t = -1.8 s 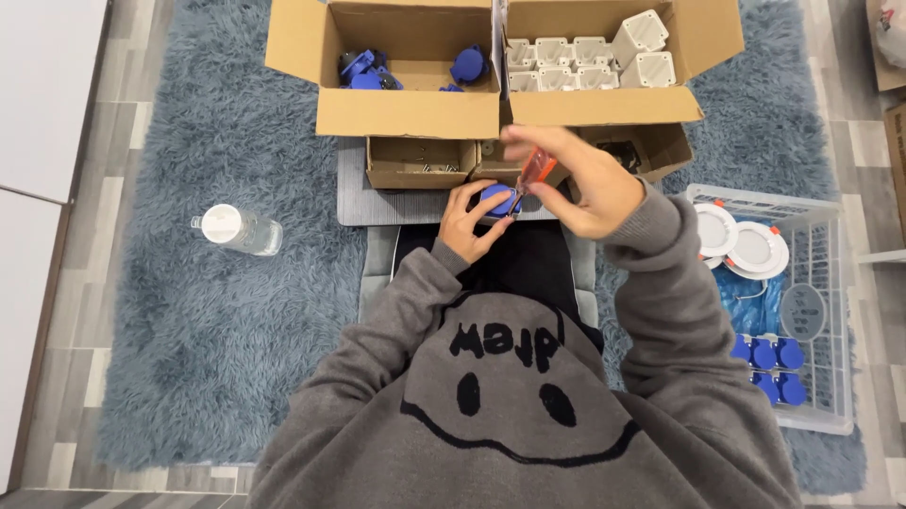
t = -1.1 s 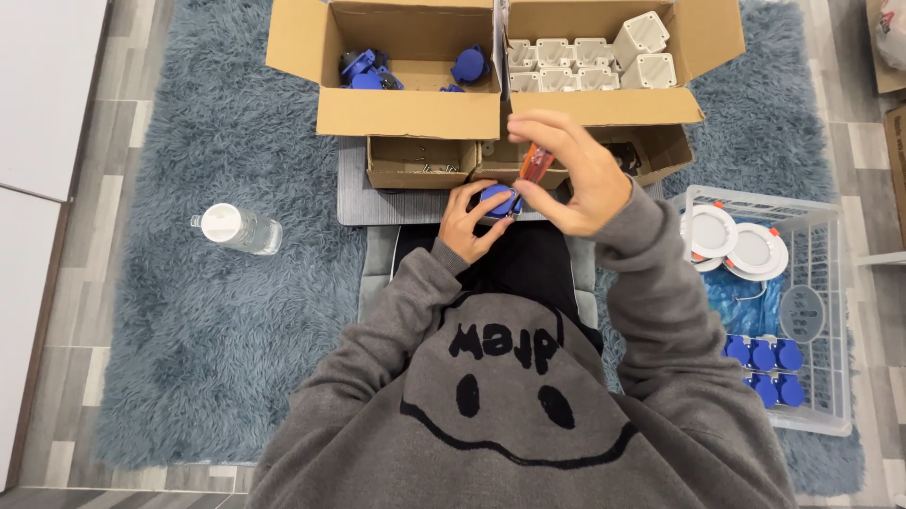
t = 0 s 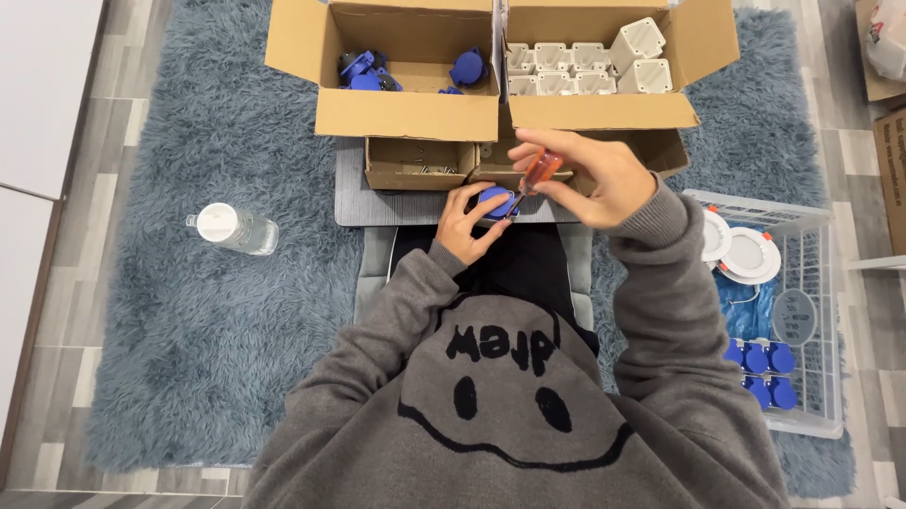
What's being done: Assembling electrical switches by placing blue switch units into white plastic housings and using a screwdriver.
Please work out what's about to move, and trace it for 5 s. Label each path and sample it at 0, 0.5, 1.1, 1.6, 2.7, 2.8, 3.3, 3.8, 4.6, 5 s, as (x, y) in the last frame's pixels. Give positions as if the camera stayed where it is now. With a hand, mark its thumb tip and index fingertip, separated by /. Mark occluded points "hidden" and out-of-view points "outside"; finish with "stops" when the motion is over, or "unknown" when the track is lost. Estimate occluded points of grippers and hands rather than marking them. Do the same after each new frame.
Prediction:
orange-handled screwdriver: (535, 175) (534, 172) (535, 175) (547, 167) (490, 159) (494, 160) (529, 163) (540, 165) (564, 183) (570, 195)
small metal screw: hidden hidden hidden hidden hidden hidden hidden (428, 156) (440, 174) (447, 193)
left hand: (509, 222)/(508, 195) (509, 222)/(509, 195) (511, 223)/(510, 195) (508, 218)/(509, 193) (490, 209)/(484, 185) (469, 193)/(461, 172) (427, 160)/(423, 146) (420, 156)/(427, 155) (432, 176)/(432, 169) (443, 194)/(440, 188)
right hand: (536, 181)/(521, 131) (506, 169)/(515, 120) (509, 169)/(516, 131) (520, 164)/(541, 113) (480, 160)/(502, 139) (486, 161)/(507, 138) (556, 158)/(591, 143) (575, 162)/(607, 150) (607, 186)/(641, 173) (602, 195)/(642, 178)

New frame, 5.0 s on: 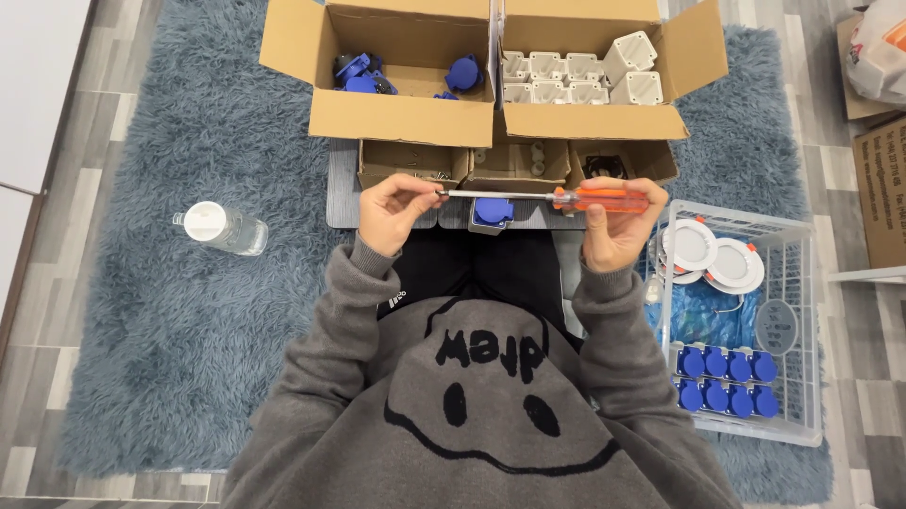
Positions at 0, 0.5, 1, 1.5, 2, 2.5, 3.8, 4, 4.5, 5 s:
orange-handled screwdriver: (563, 199) (513, 224) (428, 175) (420, 152) (458, 142) (474, 139) (476, 139) (479, 140) (483, 144) (488, 148)
small metal screw: (442, 194) (445, 204) (450, 219) (462, 206) hidden hidden hidden hidden hidden hidden
left hand: (437, 195)/(434, 188) (499, 229)/(516, 204) (447, 184)/(423, 136) (440, 159)/(401, 110) (472, 151)/(451, 101) (479, 132)/(484, 95) (500, 148)/(491, 101) (484, 139)/(491, 101) (489, 145)/(499, 107) (488, 144)/(502, 105)
right hand: (595, 200)/(634, 185) (485, 227)/(510, 188) (468, 223)/(481, 205) (479, 227)/(487, 216) stops

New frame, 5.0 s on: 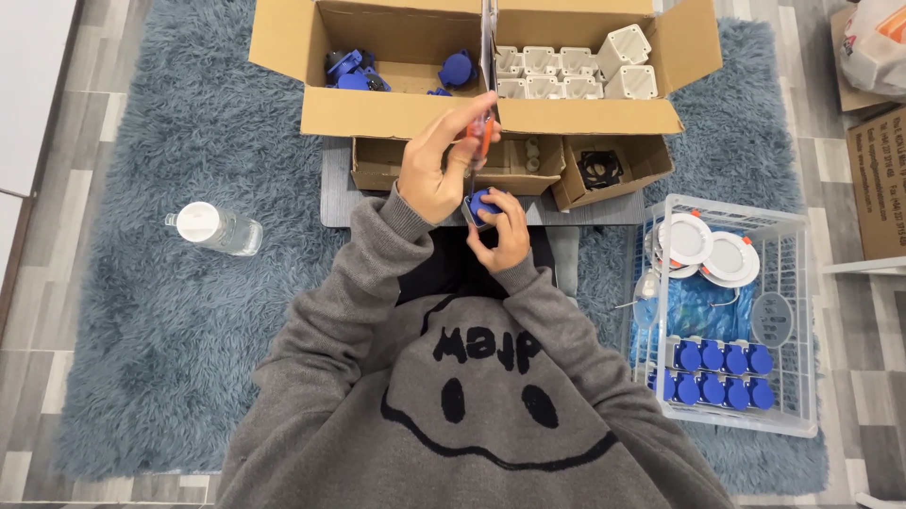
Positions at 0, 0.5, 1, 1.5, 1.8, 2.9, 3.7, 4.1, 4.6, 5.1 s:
orange-handled screwdriver: (478, 143) (480, 144) (481, 145) (481, 142) (480, 144) (479, 145) (366, 136) (366, 137) (338, 141) (326, 142)
left hand: (478, 138)/(492, 99) (469, 136)/(496, 101) (479, 143)/(499, 109) (491, 152)/(498, 107) (484, 146)/(501, 111) (494, 156)/(495, 100) (375, 135)/(333, 95) (374, 138)/(332, 102) (342, 141)/(268, 109) (330, 142)/(237, 117)
right hand: (472, 226)/(481, 216) (469, 219)/(477, 211) (468, 220)/(478, 212) (468, 219)/(477, 211) (468, 219)/(477, 210) (468, 219)/(477, 210) (468, 220)/(478, 212) (468, 219)/(477, 211) (455, 213)/(464, 194) (423, 151)/(421, 132)

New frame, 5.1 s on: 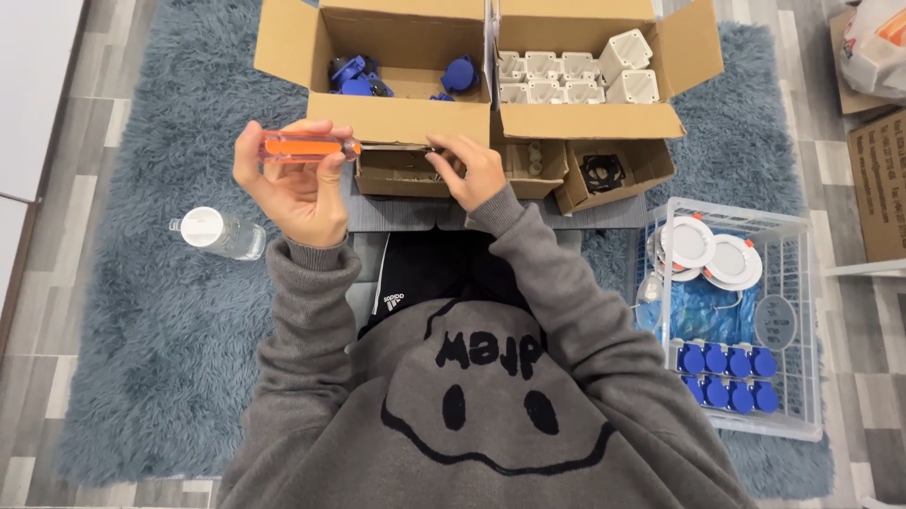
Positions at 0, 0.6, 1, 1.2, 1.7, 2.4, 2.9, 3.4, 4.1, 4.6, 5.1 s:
orange-handled screwdriver: (335, 147) (322, 147) (323, 150) (329, 152) (335, 154) (336, 157) (340, 159) (356, 161) (451, 167) (476, 159) (483, 160)
small metal screw: (430, 148) (424, 147) (440, 153) (449, 156) (460, 160) (464, 165) (467, 169) (468, 189) hidden hidden hidden
left hand: (340, 146)/(247, 122) (325, 144)/(225, 123) (321, 148)/(217, 129) (325, 150)/(221, 133) (327, 150)/(224, 132) (325, 151)/(225, 135) (331, 153)/(228, 136) (357, 160)/(259, 130) (468, 183)/(440, 128) (502, 173)/(490, 136) (503, 172)/(501, 132)
right hand: (430, 154)/(429, 136) (433, 151)/(423, 145) (446, 161)/(445, 146) (457, 161)/(451, 152) (469, 164)/(466, 152) (475, 163)/(477, 154) (472, 171)/(482, 167) (474, 202)/(485, 168) (490, 229)/(485, 214) stops

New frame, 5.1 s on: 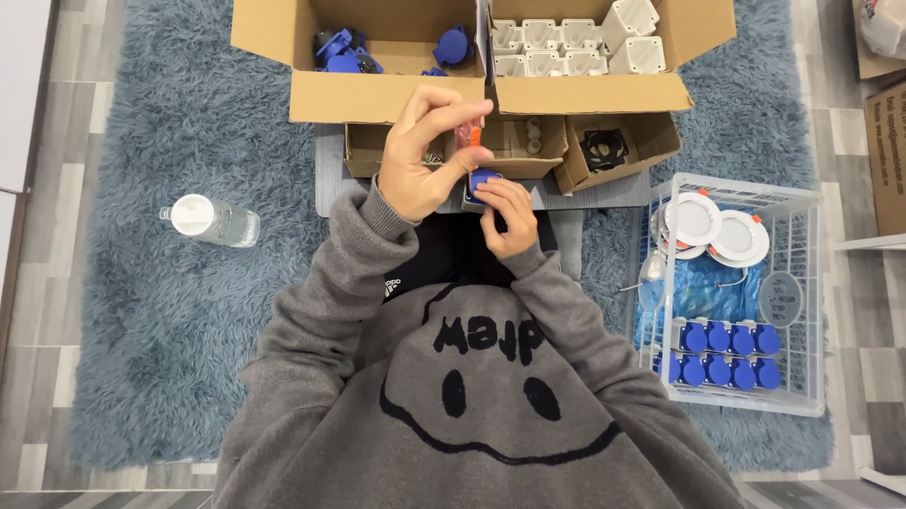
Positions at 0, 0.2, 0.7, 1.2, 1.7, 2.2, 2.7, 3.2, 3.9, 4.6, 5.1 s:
left hand: (492, 153)/(488, 109) (475, 140)/(495, 106) (483, 141)/(504, 107) (479, 139)/(503, 106) (479, 143)/(501, 105) (482, 142)/(503, 108) (486, 146)/(506, 107) (485, 143)/(507, 109) (486, 150)/(499, 110) (498, 154)/(507, 119) (471, 147)/(499, 112)

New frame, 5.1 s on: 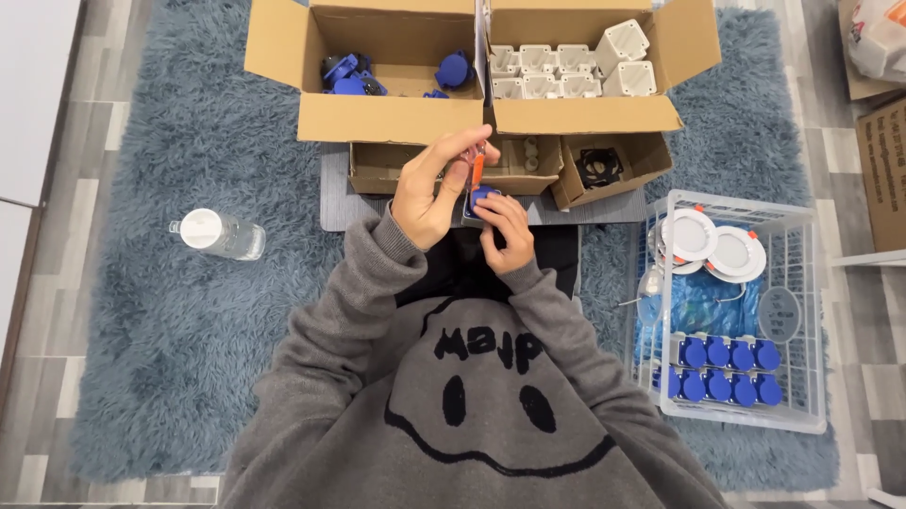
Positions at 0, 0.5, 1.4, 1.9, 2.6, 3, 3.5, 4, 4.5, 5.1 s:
orange-handled screwdriver: (474, 167) (469, 169) (465, 168) (469, 167) (441, 246) (459, 295) (468, 307) (455, 302) stops
blue switch unit in white housing: (484, 204) (483, 205) (482, 204) (481, 204) (480, 205) (483, 204) (485, 204) (486, 204) (491, 210) (470, 257)
left hand: (466, 162)/(492, 129) (486, 180)/(487, 135) (459, 164)/(482, 128) (468, 170)/(483, 130) (459, 257)/(468, 222) (457, 291)/(476, 293) (461, 312)/(481, 310) (450, 304)/(467, 281) (446, 277)/(465, 267) (434, 247)/(458, 241)
right hand: (486, 220)/(473, 207) (484, 219)/(472, 207) (484, 219)/(472, 207) (484, 220)/(472, 208) (473, 224)/(470, 210) (472, 223)/(467, 211) (467, 222)/(477, 200) (464, 215)/(499, 185) (471, 223)/(501, 187) (464, 279)/(476, 231)

